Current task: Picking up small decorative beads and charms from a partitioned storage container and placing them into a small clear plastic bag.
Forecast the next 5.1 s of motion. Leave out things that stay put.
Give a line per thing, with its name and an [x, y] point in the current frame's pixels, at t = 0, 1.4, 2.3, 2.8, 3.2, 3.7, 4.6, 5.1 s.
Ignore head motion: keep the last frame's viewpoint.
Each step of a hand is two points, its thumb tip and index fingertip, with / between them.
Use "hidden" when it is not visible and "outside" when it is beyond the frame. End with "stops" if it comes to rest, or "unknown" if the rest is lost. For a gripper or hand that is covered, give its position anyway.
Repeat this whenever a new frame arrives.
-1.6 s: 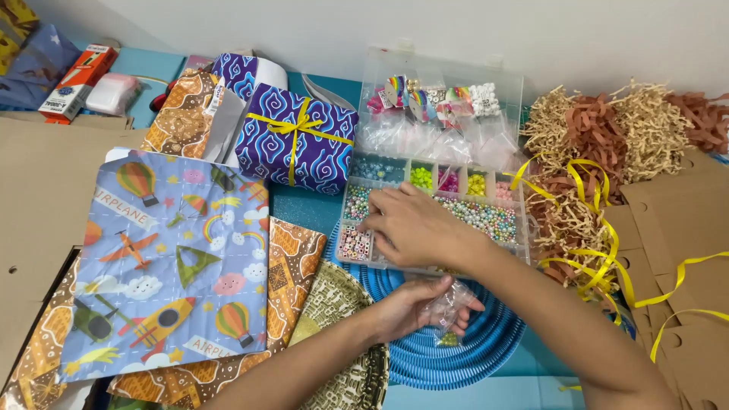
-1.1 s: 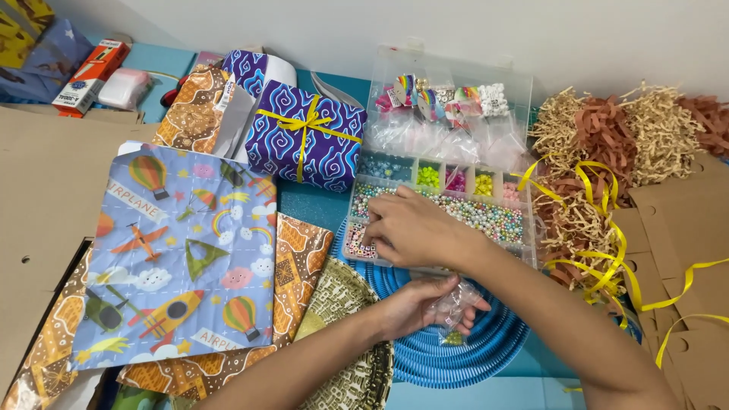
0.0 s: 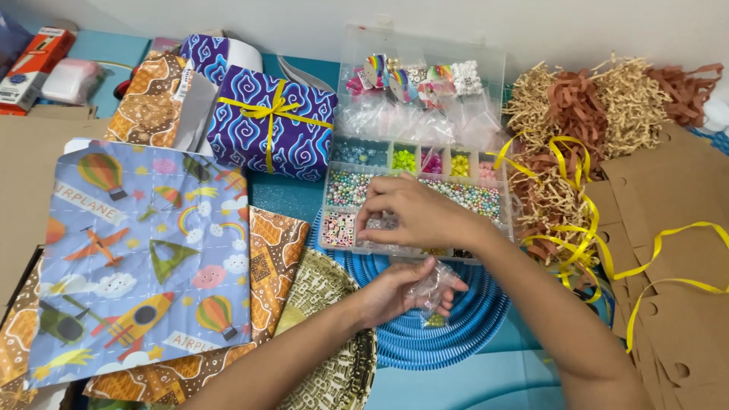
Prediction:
right hand: [360, 239]/[368, 230] [447, 263]/[438, 259] [406, 223]/[403, 222] [354, 225]/[330, 220] [356, 228]/[350, 227] [348, 240]/[343, 233] [352, 250]/[354, 243] [458, 257]/[452, 251]

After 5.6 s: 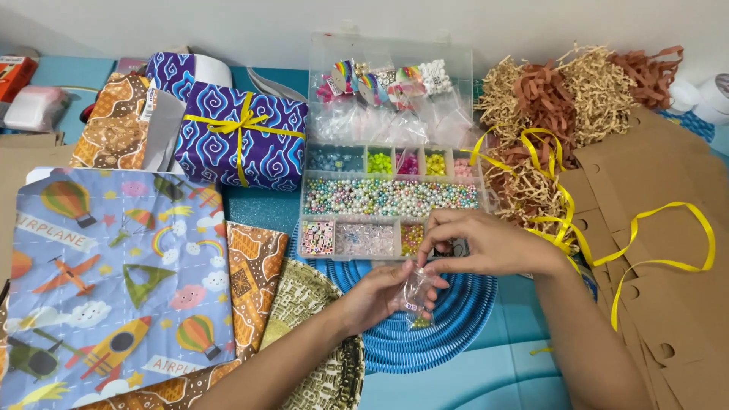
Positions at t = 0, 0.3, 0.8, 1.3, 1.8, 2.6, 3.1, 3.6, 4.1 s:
left hand: [414, 260]/[439, 284] [413, 258]/[439, 282] [409, 250]/[435, 272] [406, 268]/[437, 274] [408, 279]/[437, 285] stops
right hand: [424, 270]/[425, 260] [424, 267]/[422, 261] [425, 265]/[431, 260] [394, 237]/[382, 231] [327, 241]/[321, 238] [327, 233]/[304, 222] [320, 242]/[298, 226] [326, 233]/[331, 242] [326, 236]/[316, 238]

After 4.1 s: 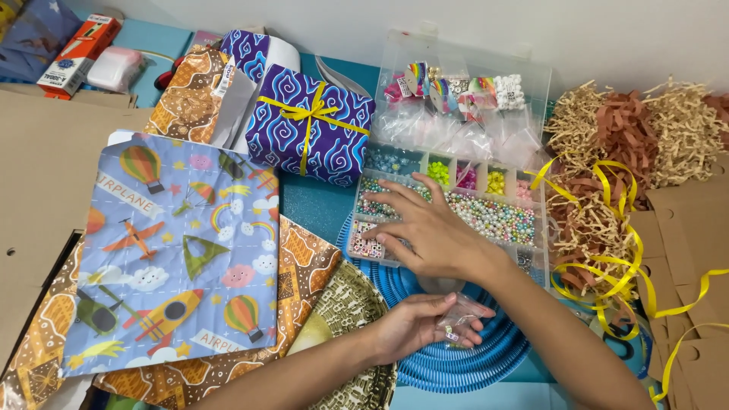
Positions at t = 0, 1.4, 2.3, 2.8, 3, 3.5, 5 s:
right hand: [382, 240]/[367, 240] [398, 248]/[395, 241] [484, 291]/[465, 298] [479, 295]/[464, 298] [471, 310]/[465, 301] [478, 302]/[475, 298] [386, 242]/[374, 251]

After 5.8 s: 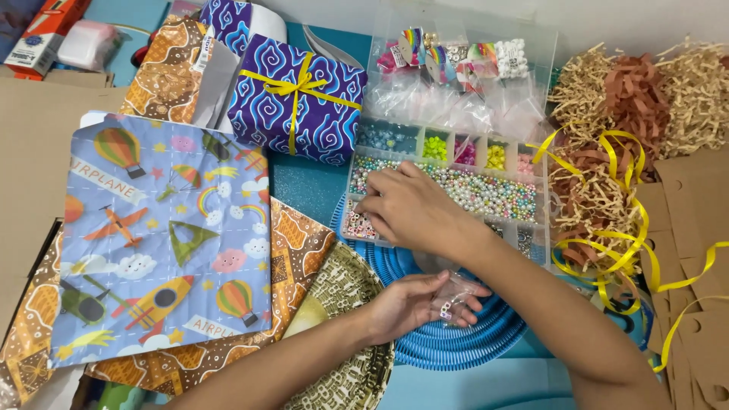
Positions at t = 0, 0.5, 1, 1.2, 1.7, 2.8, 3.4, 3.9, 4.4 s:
right hand: [368, 216]/[362, 210] [361, 224]/[360, 214] [350, 226]/[352, 212] [358, 219]/[355, 209] [365, 201]/[369, 205] [475, 274]/[466, 266] [472, 279]/[464, 275] [466, 282]/[455, 288] [465, 272]/[463, 291]

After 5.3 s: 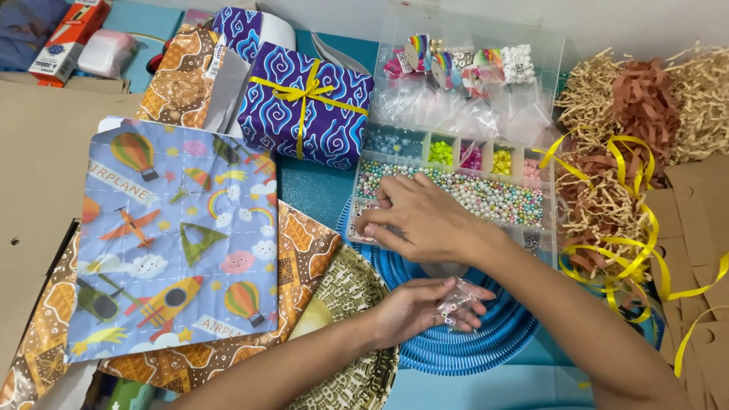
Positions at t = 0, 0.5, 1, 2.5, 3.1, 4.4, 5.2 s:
right hand: [371, 232]/[361, 230] [389, 224]/[379, 215] [377, 238]/[370, 231] [379, 243]/[383, 237] [466, 271]/[469, 260] [471, 280]/[463, 298] [407, 233]/[394, 234]

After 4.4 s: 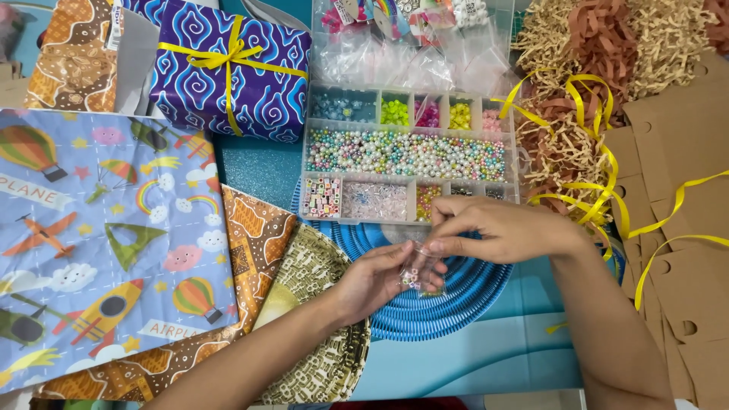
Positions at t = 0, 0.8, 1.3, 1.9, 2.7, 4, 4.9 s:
right hand: [431, 246]/[427, 265] [359, 205]/[347, 207] [333, 198]/[329, 197] [324, 206]/[341, 207] [435, 242]/[433, 237] [342, 201]/[323, 196] [319, 210]/[329, 204]

